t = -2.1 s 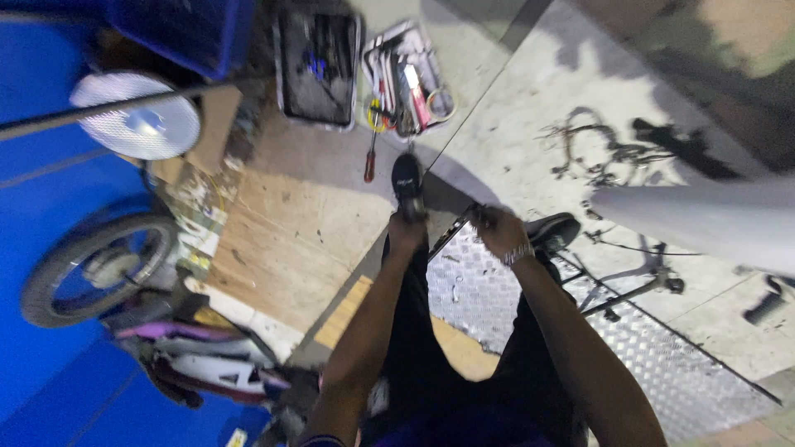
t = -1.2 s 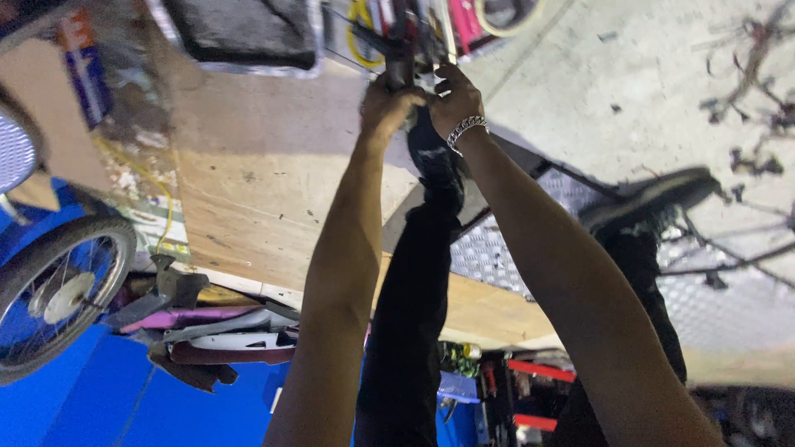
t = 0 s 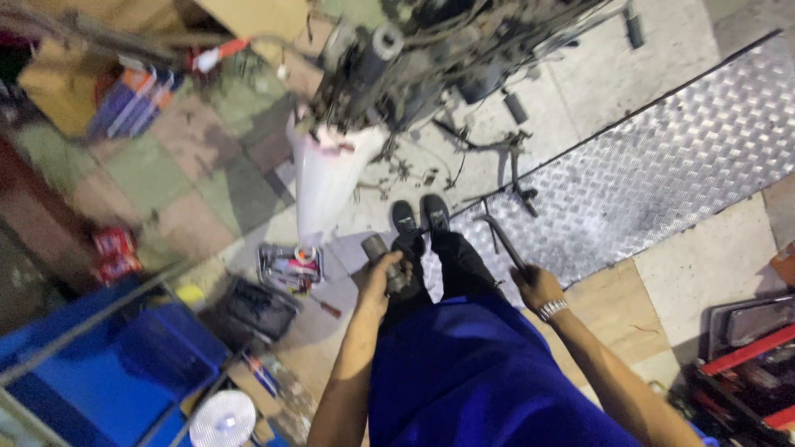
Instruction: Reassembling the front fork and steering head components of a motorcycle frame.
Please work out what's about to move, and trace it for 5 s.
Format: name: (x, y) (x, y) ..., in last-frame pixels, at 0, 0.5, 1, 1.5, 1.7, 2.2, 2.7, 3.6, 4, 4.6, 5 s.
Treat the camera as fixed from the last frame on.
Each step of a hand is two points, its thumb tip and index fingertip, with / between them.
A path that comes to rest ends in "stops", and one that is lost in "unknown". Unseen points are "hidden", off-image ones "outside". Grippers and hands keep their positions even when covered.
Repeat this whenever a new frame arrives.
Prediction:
L-shaped steel wrench bar: (507, 246) (567, 264) (598, 251) (609, 166) (582, 93) (427, 96) (392, 130) (380, 116) (389, 124) (471, 105) outside
long dark steel socket: (376, 56) (376, 56) (376, 56) (376, 56) (376, 56) (376, 56) (376, 56) (376, 56) (376, 56) (405, 91) (411, 91)
short grey steel socket: (381, 257) (491, 87) outside outside stops
front fork with white fender: (325, 174) (325, 174) (325, 174) (325, 174) (325, 174) (308, 179) (305, 178) (298, 175) (299, 170) (307, 168) (316, 180)
left hand: (403, 252)/(400, 257) (502, 106)/(489, 103) (543, 6)/(540, 3) (562, 37)/(558, 22) (480, 78)/(478, 62) (367, 107)/(342, 81) (362, 126)/(344, 108) (359, 151)/(320, 151) (338, 119)/(317, 136) (321, 134)/(321, 131) (335, 128)/(312, 151)
right hand: (510, 270)/(522, 283) (562, 282)/(559, 297) (599, 261)/(592, 277) (632, 173)/(628, 198) (604, 111)/(598, 116) (447, 111)/(448, 141) (351, 125)/(360, 156) (352, 103)/(342, 139) (329, 121)/(365, 147) (484, 134)/(505, 144) outside

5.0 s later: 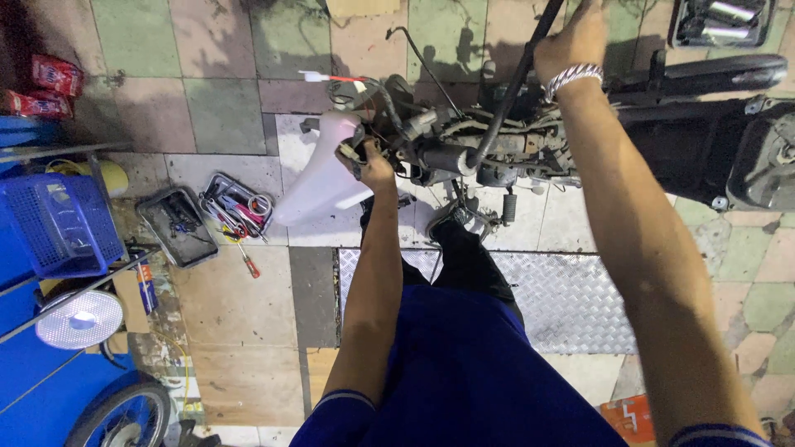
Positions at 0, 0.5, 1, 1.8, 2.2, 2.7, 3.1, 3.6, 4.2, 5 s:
L-shaped steel wrench bar: (512, 93) (426, 164) (469, 224) (550, 156) (508, 65) (408, 57) (401, 124) (443, 192) (478, 229) (539, 152)
long dark steel socket: (448, 158) (439, 148) (455, 148) (489, 154) (476, 147) (465, 145) (450, 143) (448, 140) (454, 159) (459, 154)
front fork with white fender: (323, 176) (320, 170) (320, 163) (315, 162) (323, 165) (323, 163) (293, 157) (323, 163) stops
left hand: (367, 142)/(333, 147) (362, 144)/(366, 142) (381, 135)/(347, 147) (384, 132)/(356, 132) (396, 134)/(351, 138) (388, 137)/(346, 147) (312, 137)/(352, 145) (394, 145)/(369, 148) (378, 141)/(342, 146) (363, 186)/(348, 168)
right hand: (547, 42)/outside (329, 192)/(344, 178) (447, 304)/(442, 289) (615, 150)/(600, 134) (496, 44)/(506, 31) (355, 54)/(414, 14) (298, 103)/(334, 104) (349, 263)/(367, 273) (461, 305)/(465, 285) (596, 126)/(613, 133)

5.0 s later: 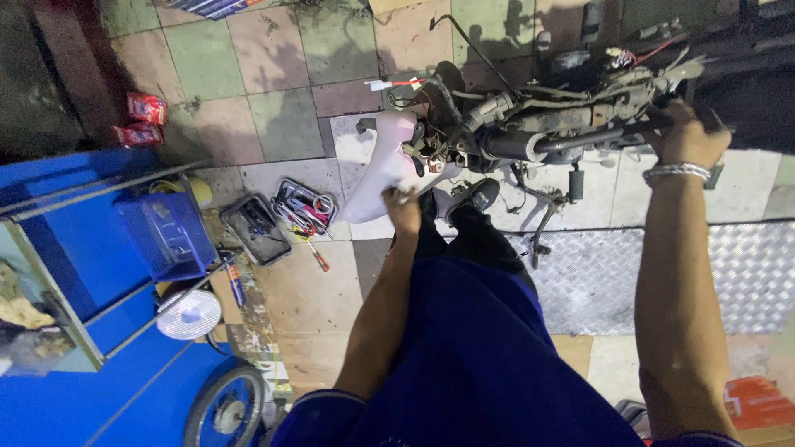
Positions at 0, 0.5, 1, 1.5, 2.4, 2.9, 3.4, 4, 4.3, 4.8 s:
L-shaped steel wrench bar: (602, 135) (602, 167) (594, 189) (556, 67) (511, 216) (569, 226) (609, 137) (474, 117) (494, 187) (560, 232)
long dark steel socket: (512, 145) (522, 159) (525, 166) (505, 149) (508, 151) (508, 162) (519, 182) (497, 122) (498, 135) (506, 172)
front fork with white fender: (383, 174) (375, 164) (363, 135) (360, 127) (358, 122) (356, 126) (359, 117) (358, 121) (357, 119) (358, 114)
left hand: (418, 189)/(402, 174) (344, 177)/(370, 159) (323, 130)/(343, 154) (324, 103)/(339, 139) (332, 100)/(345, 135) (329, 100)/(344, 137) (334, 93)/(346, 129) (331, 101)/(347, 135) (333, 98)/(352, 130) (337, 84)/(340, 128)
right hand: (669, 100)/(690, 105) (633, 153)/(640, 144) (636, 179)/(640, 191) outside (449, 299)/(458, 275) (607, 276)/(590, 267) (669, 68)/(675, 65) (393, 80)/(416, 119) (398, 251)/(401, 247) (584, 282)/(576, 280)

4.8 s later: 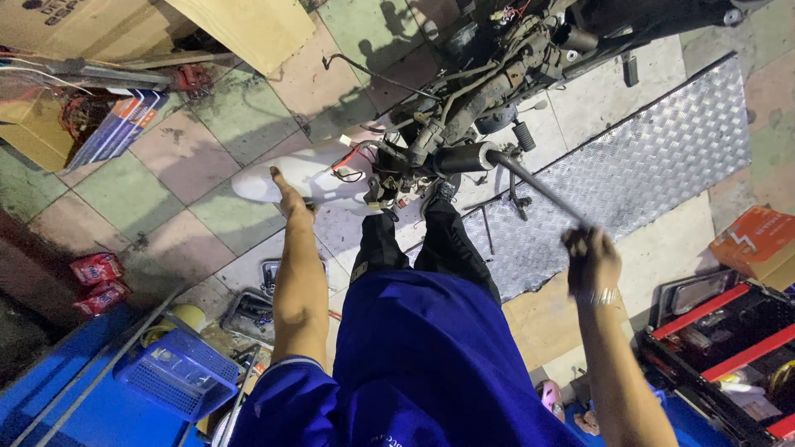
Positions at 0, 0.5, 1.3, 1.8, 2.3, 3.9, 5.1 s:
L-shaped steel wrench bar: (540, 189) (515, 73) (495, 210) (554, 149) hidden (389, 134) (497, 97)
long dark steel socket: (465, 159) (476, 150) (469, 156) (470, 153) hidden (479, 144) (471, 144)
right hand: (586, 223)/(576, 223) outside (467, 308)/(462, 283) (613, 141)/(597, 141) unknown

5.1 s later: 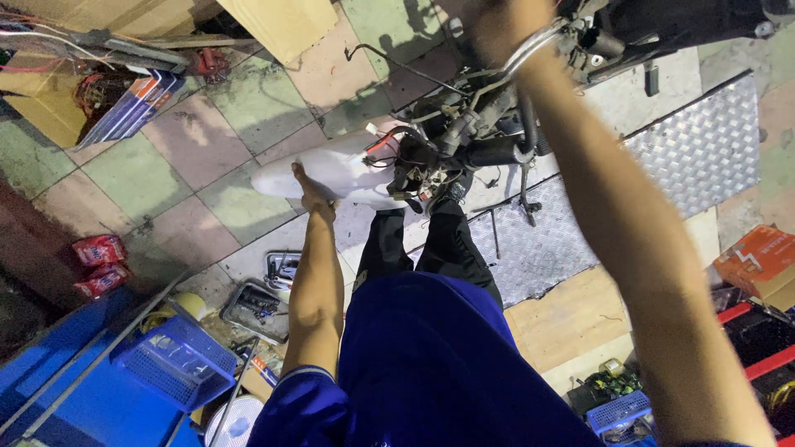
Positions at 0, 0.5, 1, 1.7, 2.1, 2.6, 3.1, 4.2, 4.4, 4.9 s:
L-shaped steel wrench bar: (523, 106) (511, 228) (562, 178) (491, 154) (535, 215) (542, 97) (521, 208) (547, 5) (648, 26) (519, 85)
long dark steel socket: (493, 151) (491, 154) (481, 162) (502, 151) (487, 155) (496, 153) (497, 152) (499, 147) (499, 147) (507, 143)
left hand: (290, 161)/(317, 186) (290, 163)/(320, 188) (292, 160)/(318, 189) (294, 158)/(320, 185) (291, 155)/(314, 184) (297, 153)/(316, 180) (294, 143)/(309, 177) (292, 139)/(307, 175) stops
right hand: (459, 25)/(467, 4) (489, 316)/(471, 299) (621, 197)/(609, 184) (408, 181)/(411, 155) (547, 277)/(540, 250) (555, 18)/(562, 21) (469, 300)/(464, 279) (531, 62)/(522, 98) (606, 98)/(589, 116) (480, 154)/(514, 134)

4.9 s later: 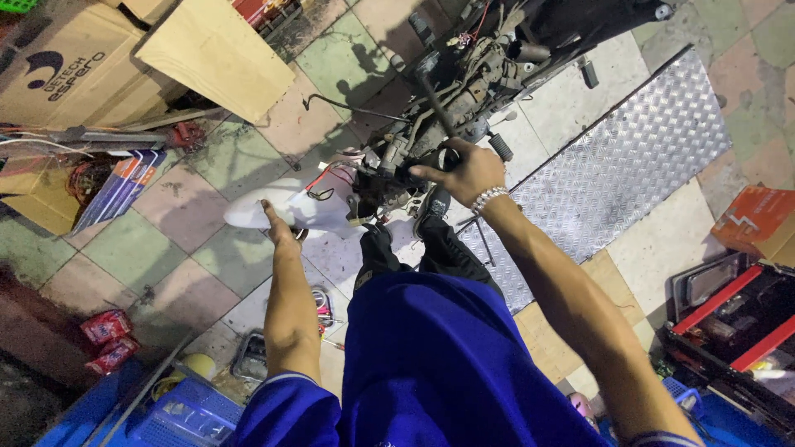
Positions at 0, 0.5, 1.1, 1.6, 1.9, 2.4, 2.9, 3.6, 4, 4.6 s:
L-shaped steel wrench bar: (437, 109) (491, 107) (507, 181) (513, 186) (507, 185) (528, 185) (494, 235) (387, 361) (379, 304) (367, 341)
long dark steel socket: (435, 161) (479, 152) (500, 210) (498, 216) (500, 214) (525, 220) (518, 272) (393, 384) (383, 322) (367, 358)
front fork with white fender: (292, 205) (293, 203) (286, 182) (286, 182) (286, 182) (286, 182) (286, 182) (286, 182) hidden hidden
steering stem ring nut: hidden (415, 171) (415, 171) (421, 172) (413, 170) (431, 165) (424, 280) (374, 415) (315, 382) hidden
left hand: (261, 194)/(281, 220) (263, 196)/(285, 220) (250, 208)/(237, 213) (400, 185)/(408, 155) (410, 186)/(410, 164) (429, 177)/(430, 156) (413, 279)/(418, 276) (363, 416)/(368, 406) (315, 380)/(320, 382) (329, 369)/(338, 369)
right hand: (416, 175)/(446, 151) (484, 136)/(505, 154) (508, 194)/(513, 211) (502, 207)/(509, 221) (500, 205)/(504, 218) (522, 207)/(531, 222) (528, 244)/(521, 265) (385, 357)/(403, 364) (391, 309)/(389, 298) (375, 344)/(383, 349)

